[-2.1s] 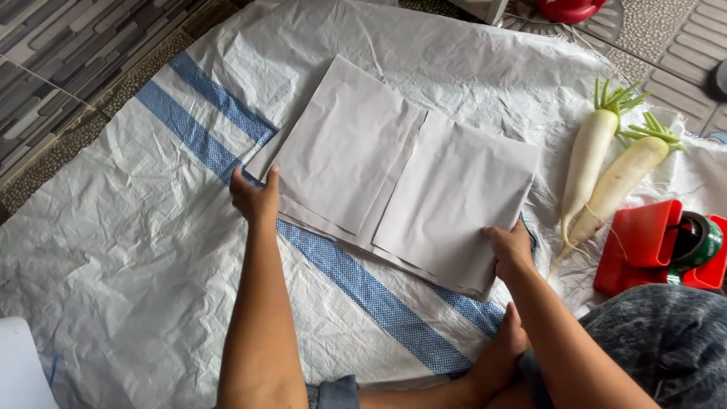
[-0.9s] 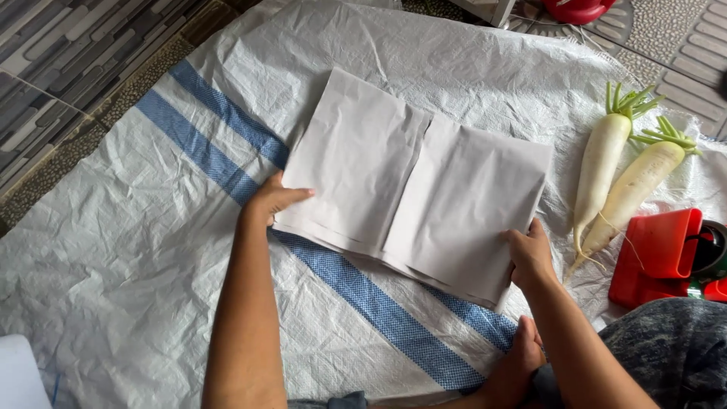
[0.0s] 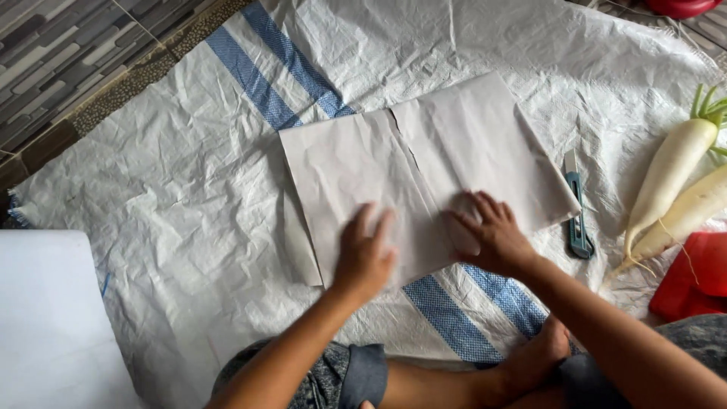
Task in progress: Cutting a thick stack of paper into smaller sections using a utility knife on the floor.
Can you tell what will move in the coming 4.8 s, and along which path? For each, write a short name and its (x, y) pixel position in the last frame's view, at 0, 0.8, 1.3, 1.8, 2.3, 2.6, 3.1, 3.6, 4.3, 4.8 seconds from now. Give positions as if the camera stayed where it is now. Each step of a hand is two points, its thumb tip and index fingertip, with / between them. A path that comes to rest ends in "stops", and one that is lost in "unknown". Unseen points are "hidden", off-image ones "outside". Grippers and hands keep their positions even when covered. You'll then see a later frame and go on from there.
stack of off-white paper: (418, 182) (420, 185) (421, 182) (421, 182) (427, 184) (438, 187) (439, 208) (88, 86) (418, 171) (421, 171)
teal utility knife: (576, 208) (576, 208) (576, 208) (589, 178) (585, 192) stops
left hand: (388, 252)/(390, 211) (448, 258)/(442, 235) (443, 210)/(434, 192) (336, 144)/(313, 124) (320, 127)/(317, 112) (372, 122)/(374, 99) (345, 131)/(369, 121) (269, 73)/(315, 21) (317, 221)/(288, 212) (307, 183)/(306, 185)
right hand: (462, 252)/(451, 203) (519, 201)/(521, 182) (577, 190)/(589, 200) (595, 184)/(602, 184) (520, 147)/(521, 125) (455, 113)/(445, 86) (464, 139)/(463, 118) unknown

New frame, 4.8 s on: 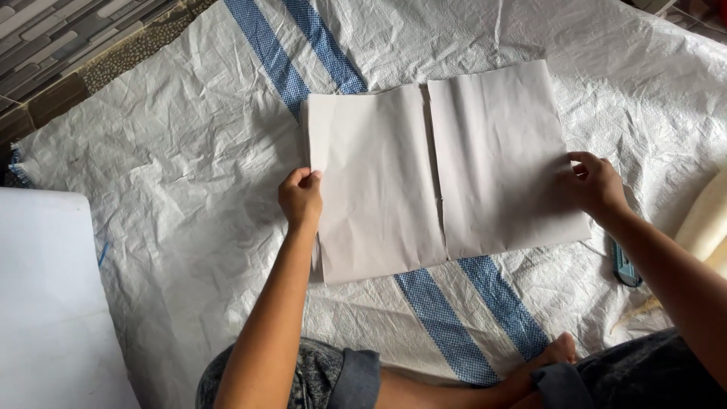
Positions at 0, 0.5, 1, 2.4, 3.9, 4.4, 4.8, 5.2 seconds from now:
teal utility knife: (622, 248) (622, 248) (622, 248) (622, 248) (494, 141) (454, 127) (446, 128) (436, 124)
left hand: (316, 172)/(314, 173) (336, 178)/(309, 190) (353, 223)/(350, 216) (418, 242)/(418, 222) (450, 158)/(442, 133) (428, 140)/(428, 111) (419, 124)/(424, 98) (419, 123)/(424, 101)
right hand: (563, 169)/(565, 158) (477, 219)/(468, 180) (471, 263)/(452, 220) (483, 244)/(466, 232) (489, 134)/(479, 130) (457, 125)/(452, 109) (450, 134)/(438, 110) (444, 129)/(433, 105)

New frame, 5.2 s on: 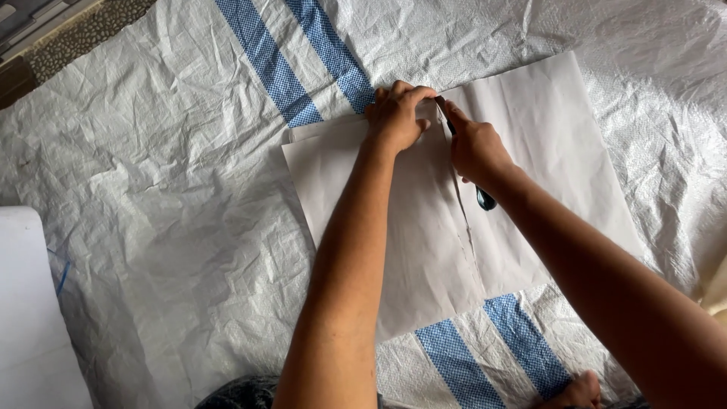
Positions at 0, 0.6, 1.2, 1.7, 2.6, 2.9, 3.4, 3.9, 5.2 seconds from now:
left hand: (427, 123)/(433, 98) (426, 121)/(437, 94) (428, 121)/(436, 93) (430, 117)/(436, 105) (432, 119)/(439, 93) (433, 118)/(439, 92) (433, 117)/(435, 96) (433, 119)/(436, 94) (428, 97)/(437, 101)
right hand: (459, 134)/(445, 104) (473, 122)/(442, 102) (477, 131)/(443, 106) (476, 131)/(445, 108) (469, 120)/(441, 101) (468, 121)/(442, 101) (473, 124)/(445, 103) stops

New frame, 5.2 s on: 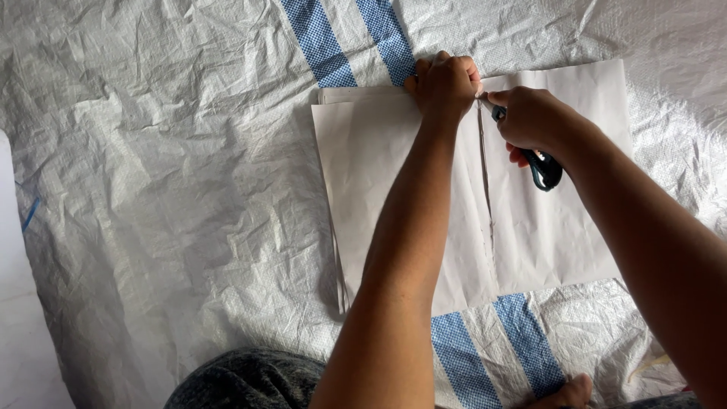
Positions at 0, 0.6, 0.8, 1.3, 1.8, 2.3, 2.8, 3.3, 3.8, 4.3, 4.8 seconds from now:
teal utility knife: (520, 141) (527, 152) (527, 157) (526, 167) (526, 180) (529, 199) (530, 218) (535, 247) (543, 287) (582, 288) (681, 235)
left hand: (465, 82)/(475, 88) (467, 85)/(474, 89) (468, 85)/(475, 90) (470, 85)/(476, 90) (473, 85)/(476, 89) (473, 84)/(475, 89) (472, 83)/(475, 91) (475, 84)/(475, 90) (470, 84)/(474, 91) (477, 84)/(465, 49) (446, 318)/(501, 256)
right hand: (520, 121)/(488, 95) (517, 132)/(493, 105) (517, 137)/(494, 109) (515, 145)/(494, 118) (513, 156)/(492, 129) (516, 175)/(494, 145) (517, 192)/(496, 161) (518, 223)/(498, 189) (520, 262)/(505, 223) (557, 261)/(538, 209) (600, 250)/(628, 194)

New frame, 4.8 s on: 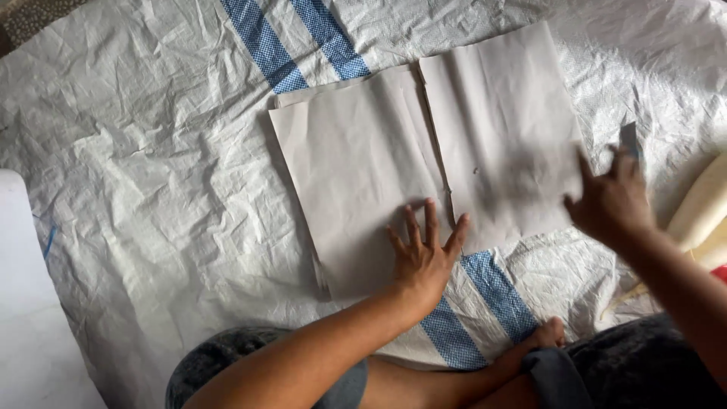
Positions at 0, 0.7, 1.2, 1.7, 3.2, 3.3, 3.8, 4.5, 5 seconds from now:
stack of off-white paper: (437, 161) (428, 140) (463, 189) (407, 193) (419, 185) (424, 191) stops
teal utility knife: (632, 170) (630, 186) stops
left hand: (425, 280)/(465, 215) (377, 190)/(380, 197) (323, 15)/(313, 20) (284, 145)/(239, 133) (318, 199)/(304, 214) (320, 200)/(305, 216) (319, 208)/(307, 222) (322, 215)/(314, 227) (314, 221)/(312, 229)
right hand: (559, 197)/(575, 141) (545, 192)/(529, 164) unknown

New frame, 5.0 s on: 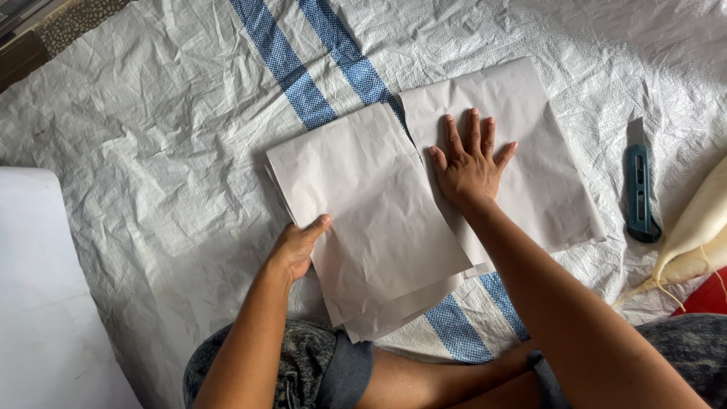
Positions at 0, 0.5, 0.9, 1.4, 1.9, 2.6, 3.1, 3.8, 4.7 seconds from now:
left hand: (321, 220)/(320, 228) (321, 226)/(318, 229) (310, 203)/(283, 184) (428, 297)/(432, 242) (434, 288)/(430, 245) (442, 257)/(435, 257) (446, 261)/(418, 208) (445, 264)/(415, 203) (445, 264)/(419, 208)
right hand: (430, 144)/(448, 115) (430, 146)/(449, 117) (437, 215)/(439, 162) (455, 277)/(472, 237) (456, 273)/(468, 240) (465, 257)/(461, 255) (436, 247)/(463, 222) (435, 226)/(459, 200) (462, 184)/(465, 175)

